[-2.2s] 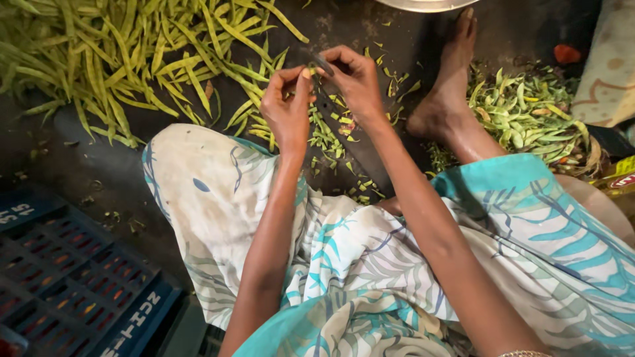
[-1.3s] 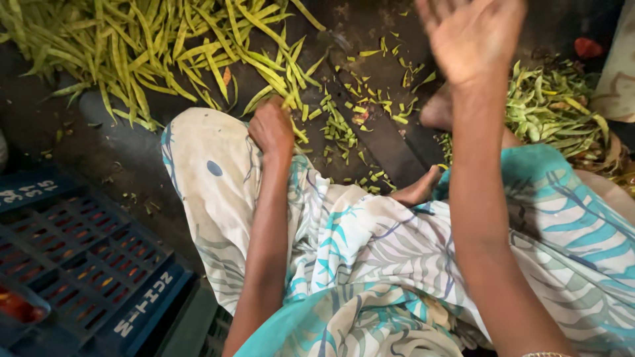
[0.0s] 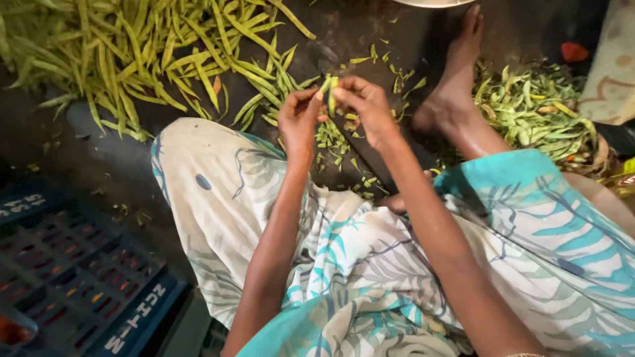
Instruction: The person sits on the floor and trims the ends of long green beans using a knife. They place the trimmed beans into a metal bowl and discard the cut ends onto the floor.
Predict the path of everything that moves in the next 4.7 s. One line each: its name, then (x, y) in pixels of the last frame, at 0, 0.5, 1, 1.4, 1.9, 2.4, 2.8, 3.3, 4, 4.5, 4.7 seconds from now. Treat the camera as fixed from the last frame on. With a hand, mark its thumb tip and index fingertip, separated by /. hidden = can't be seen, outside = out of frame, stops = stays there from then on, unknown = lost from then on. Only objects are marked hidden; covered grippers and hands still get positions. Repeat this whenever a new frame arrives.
green bean: (328, 89) (327, 76) (313, 97) (325, 77) (317, 90) hidden hidden hidden hidden hidden hidden
green bean: hidden hidden hidden hidden hidden (281, 124) (318, 112) (316, 68) (329, 91) (322, 79) (318, 69)
green bean: hidden hidden hidden hidden hidden hidden (298, 108) (302, 64) (299, 90) (296, 79) (301, 70)
left hand: (315, 95)/(316, 91) (318, 84)/(315, 71) (305, 91)/(304, 82) (318, 76)/(317, 70) (314, 94)/(317, 90) (272, 127)/(270, 112) (300, 118)/(292, 111) (303, 76)/(297, 71) (310, 93)/(307, 85) (307, 84)/(303, 70) (313, 75)/(309, 63)
right hand: (340, 90)/(339, 87) (332, 74)/(333, 63) (347, 81)/(345, 80) (330, 72)/(326, 66) (329, 73)/(330, 72) (490, 12)/outside (346, 90)/(343, 83) (337, 69)/(339, 58) (332, 91)/(330, 78) (332, 76)/(334, 67) (324, 67)/(324, 58)

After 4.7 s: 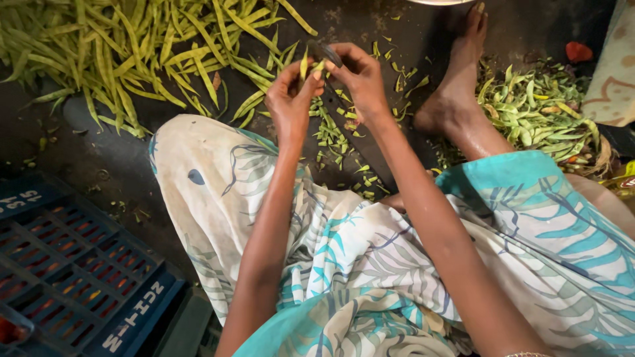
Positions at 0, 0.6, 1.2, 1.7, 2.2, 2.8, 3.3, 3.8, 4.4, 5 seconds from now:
green bean: (320, 66) (313, 81) hidden hidden hidden hidden hidden hidden hidden hidden
green bean: (304, 67) (294, 79) (305, 90) (318, 71) (324, 80) (371, 82) hidden hidden hidden hidden
green bean: hidden hidden hidden hidden hidden hidden (310, 95) (316, 69) (320, 65) hidden
left hand: (316, 72)/(312, 60) (310, 78)/(307, 72) (304, 92)/(306, 82) (310, 82)/(308, 75) (311, 89)/(308, 77) (318, 134)/(317, 131) (309, 105)/(303, 95) (302, 78)/(295, 74) (308, 76)/(308, 73) (303, 100)/(301, 88)
right hand: (327, 64)/(327, 55) (333, 69)/(333, 65) (345, 84)/(333, 96) (338, 66)/(336, 63) (346, 79)/(341, 75) (390, 59)/(382, 60) (371, 67)/(364, 59) (345, 61)/(343, 57) (338, 61)/(334, 63) (368, 72)/(362, 70)

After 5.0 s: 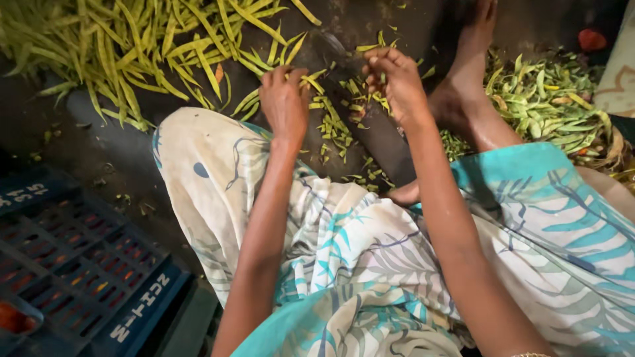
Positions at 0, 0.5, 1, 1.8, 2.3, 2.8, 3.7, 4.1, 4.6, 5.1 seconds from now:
green bean: (311, 79) (330, 75) (315, 71) (320, 69) (332, 70) (327, 58) hidden hidden hidden hidden
thin green bean: hidden hidden hidden hidden hidden hidden (312, 85) (326, 86) (313, 106) hidden
left hand: (307, 92)/(305, 80) (320, 82)/(318, 75) (305, 83)/(305, 82) (314, 72)/(313, 70) (321, 78)/(323, 70) (316, 62)/(315, 55) (303, 98)/(296, 91) (310, 94)/(307, 86) (308, 106)/(300, 97) (275, 79)/(274, 73)
right hand: (373, 64)/(367, 61) (344, 69)/(341, 65) (353, 78)/(351, 77) (335, 63)/(339, 64) (354, 63)/(351, 65) (335, 53)/(333, 47) outside (343, 86)/(341, 78) (360, 101)/(356, 92) (370, 69)/(370, 66)

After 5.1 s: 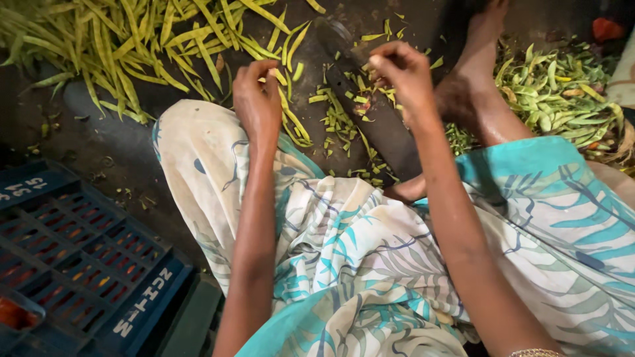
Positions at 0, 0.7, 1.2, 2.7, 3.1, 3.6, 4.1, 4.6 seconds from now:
short green bean piece: hidden hidden hidden (318, 102) (335, 95) hidden hidden hidden
green bean: hidden hidden hidden hidden hidden (312, 117) (336, 83) (336, 59)
left hand: (277, 72)/(276, 66) (311, 84)/(311, 79) (354, 134)/(355, 131) (317, 106)/(312, 99) (330, 99)/(328, 85) (294, 110)/(296, 105) (326, 83)/(325, 73) (326, 67)/(323, 67)
right hand: (375, 62)/(375, 58) (359, 70)/(357, 60) (391, 65)/(390, 61) (408, 104)/(410, 100) (358, 79)/(351, 81) (406, 45)/(390, 55) (344, 91)/(346, 78) (346, 58)/(354, 50)

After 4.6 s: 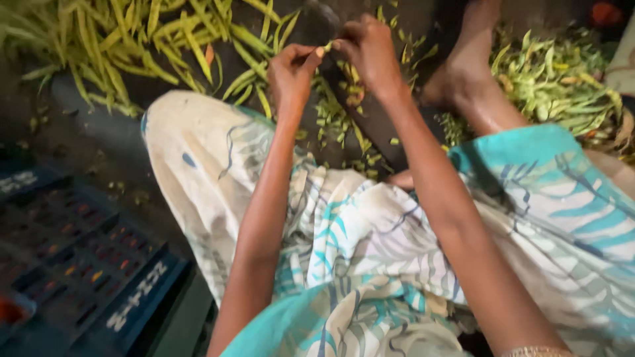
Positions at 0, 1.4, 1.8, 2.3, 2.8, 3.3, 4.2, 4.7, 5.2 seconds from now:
green bean: (326, 48) (311, 59) (324, 54) (315, 64) hidden hidden hidden hidden hidden
green bean: hidden hidden hidden hidden (299, 87) (330, 88) (351, 39) hidden hidden
green bean: hidden hidden hidden hidden hidden hidden hidden (303, 46) (313, 65)
left hand: (317, 56)/(314, 56) (307, 63)/(305, 53) (315, 58)/(313, 46) (316, 63)/(316, 58) (284, 90)/(281, 76) (316, 88)/(319, 82) (336, 104)/(331, 97) (304, 48)/(297, 44) (305, 69)/(308, 62)
right hand: (337, 46)/(345, 37) (337, 42)/(344, 41) (335, 50)/(335, 44) (336, 42)/(344, 39) (377, 49)/(373, 44) (341, 93)/(343, 76) (352, 42)/(350, 44) (335, 28)/(334, 28) (360, 46)/(355, 43)

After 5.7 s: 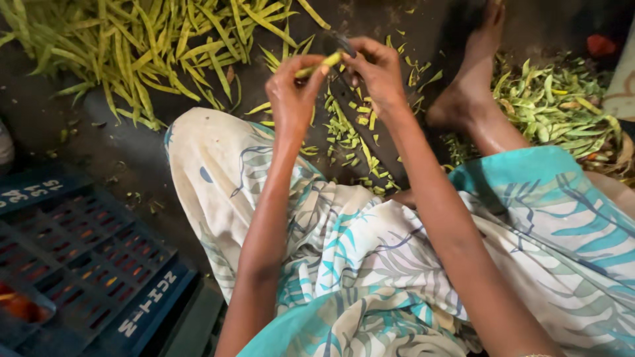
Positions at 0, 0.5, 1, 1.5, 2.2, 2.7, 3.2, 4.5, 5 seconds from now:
green bean: (319, 65) (332, 84) (310, 77) (334, 62) (333, 61) (373, 89) hidden hidden hidden
green bean: hidden hidden hidden hidden hidden (285, 89) (316, 93) (334, 62) (345, 68)
left hand: (323, 69)/(319, 62) (332, 83)/(329, 72) (312, 70)/(309, 67) (322, 67)/(322, 62) (325, 66)/(325, 60) (325, 120)/(327, 111) (298, 101)/(292, 99) (320, 64)/(316, 61) (329, 73)/(331, 71)
right hand: (348, 53)/(345, 53) (366, 71)/(357, 72) (354, 58)/(357, 57) (346, 58)/(342, 57) (339, 56)/(338, 55) (371, 76)/(367, 78) unknown

